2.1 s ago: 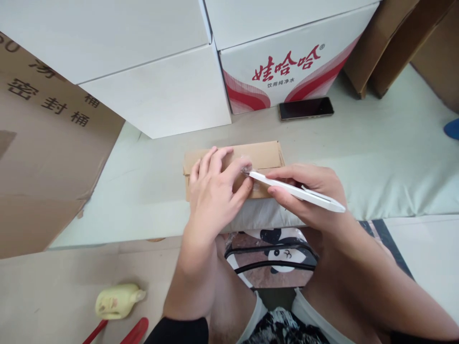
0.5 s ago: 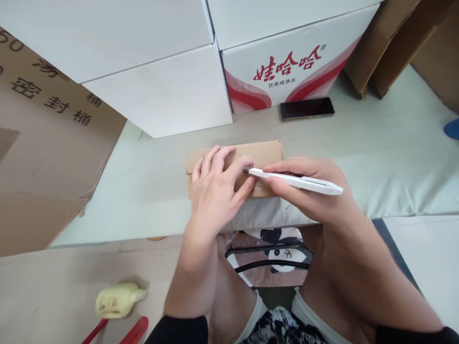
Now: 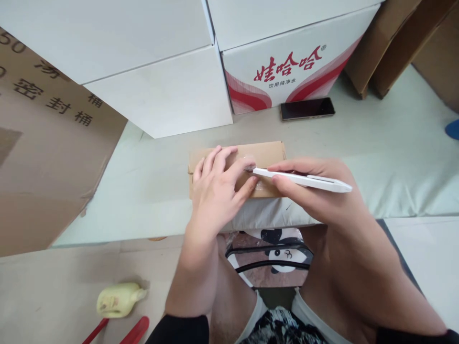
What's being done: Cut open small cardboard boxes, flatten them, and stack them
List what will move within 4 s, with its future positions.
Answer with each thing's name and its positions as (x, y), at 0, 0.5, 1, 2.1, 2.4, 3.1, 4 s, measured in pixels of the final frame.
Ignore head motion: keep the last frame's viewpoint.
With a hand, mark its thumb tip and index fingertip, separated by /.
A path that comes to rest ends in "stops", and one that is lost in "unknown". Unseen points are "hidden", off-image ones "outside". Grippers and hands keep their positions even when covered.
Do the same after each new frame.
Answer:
white utility knife: (301, 181) (308, 178) (344, 169) (306, 186) (301, 186) (297, 191) (303, 156)
left hand: (252, 175)/(252, 167) (252, 177)/(252, 168) (252, 174)/(251, 165) (252, 175)/(247, 167) (252, 175)/(249, 167) (251, 177)/(251, 167) (201, 162)/(196, 170)
right hand: (270, 179)/(262, 178) (278, 178)/(270, 180) (302, 162)/(298, 168) (275, 186)/(269, 180) (274, 185)/(267, 181) (271, 189)/(265, 184) (298, 164)/(296, 159)

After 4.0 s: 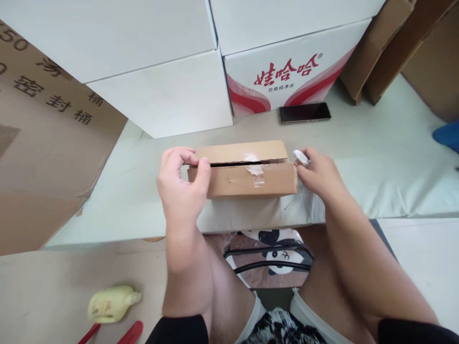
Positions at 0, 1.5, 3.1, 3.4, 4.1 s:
small brown cardboard box: (243, 170) (247, 161) hidden (220, 126) (232, 117)
left hand: (204, 161)/(198, 169) (225, 181)/(187, 179) unknown
right hand: (296, 165)/(294, 160) (337, 149)/(307, 146) unknown

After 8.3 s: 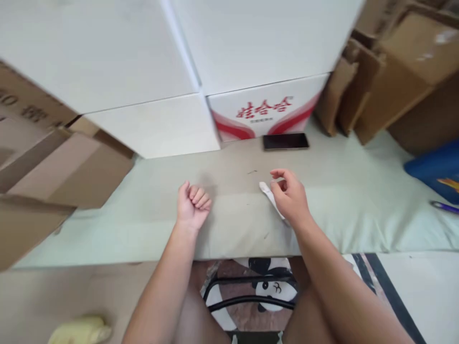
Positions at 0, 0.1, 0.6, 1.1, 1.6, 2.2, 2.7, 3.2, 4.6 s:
small brown cardboard box: (61, 177) (61, 177) (61, 177) (67, 187) (161, 192) (200, 208) (210, 202) (191, 219) (200, 215)
left hand: (188, 178)/(188, 203) (168, 183)/(169, 209) (101, 220)/(100, 235) (104, 222)/(101, 236) (12, 271)/(32, 280) (153, 207)/(164, 184) (165, 208)/(174, 178) unknown
right hand: (272, 183)/(269, 176) (252, 190)/(251, 184) (166, 213)/(166, 210) (51, 192)/(41, 199) (162, 196)/(162, 204) (238, 210)/(218, 219) (233, 227)/(220, 202) (210, 252)/(199, 209) (198, 279)/(189, 240)

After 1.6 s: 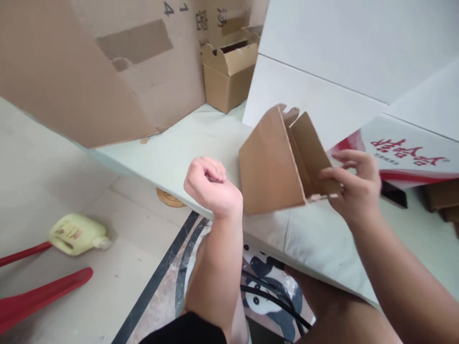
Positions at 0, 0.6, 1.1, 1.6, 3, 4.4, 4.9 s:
small brown cardboard box: (283, 162) (346, 205) (357, 205) (350, 212) (313, 205) (326, 206) (359, 222)
left hand: (197, 161)/(216, 182) (363, 187)/(342, 166) (377, 195)/(356, 167) unknown
right hand: (321, 174)/(313, 179) (422, 236)/(402, 232) (424, 250)/(402, 217) (403, 260)/(396, 214) (332, 267)/(335, 228) unknown

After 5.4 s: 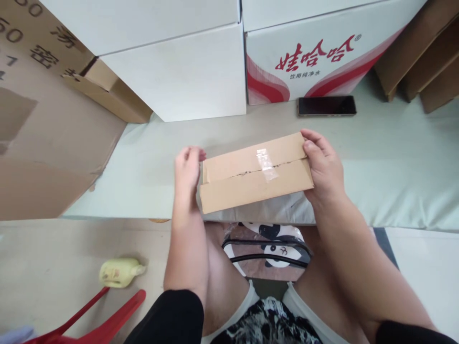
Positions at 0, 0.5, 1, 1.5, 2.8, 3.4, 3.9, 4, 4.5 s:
white utility knife: (300, 174) (300, 174) (319, 166) (379, 139) (337, 175) (360, 141) (319, 179) (319, 179) hidden
small brown cardboard box: (256, 173) (262, 171) (263, 172) (265, 173) (266, 174) (265, 172) (260, 172) (254, 170) (256, 174)
left hand: (198, 149)/(201, 158) (254, 184)/(254, 165) (255, 187)/(254, 166) (260, 207)/(266, 179) (261, 207)/(267, 185) (260, 197)/(261, 172) (212, 174)/(218, 176) (185, 166)/(189, 173) (196, 160)/(203, 177)
right hand: (301, 140)/(299, 135) (326, 136)/(320, 138) (298, 159)/(299, 160) (403, 126)/(394, 117) (296, 160)/(298, 174) (338, 138)/(342, 138) (312, 148)/(307, 154) (308, 152)/(302, 151) (299, 166)/(286, 169)

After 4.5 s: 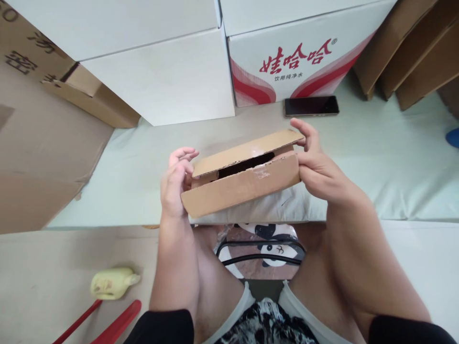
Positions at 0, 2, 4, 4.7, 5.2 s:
small brown cardboard box: (242, 175) (211, 159) hidden (201, 125) (212, 130)
left hand: (181, 164)/(190, 180) (123, 180)/(141, 179) unknown
right hand: (284, 165)/(272, 169) (276, 140)/(267, 142) unknown

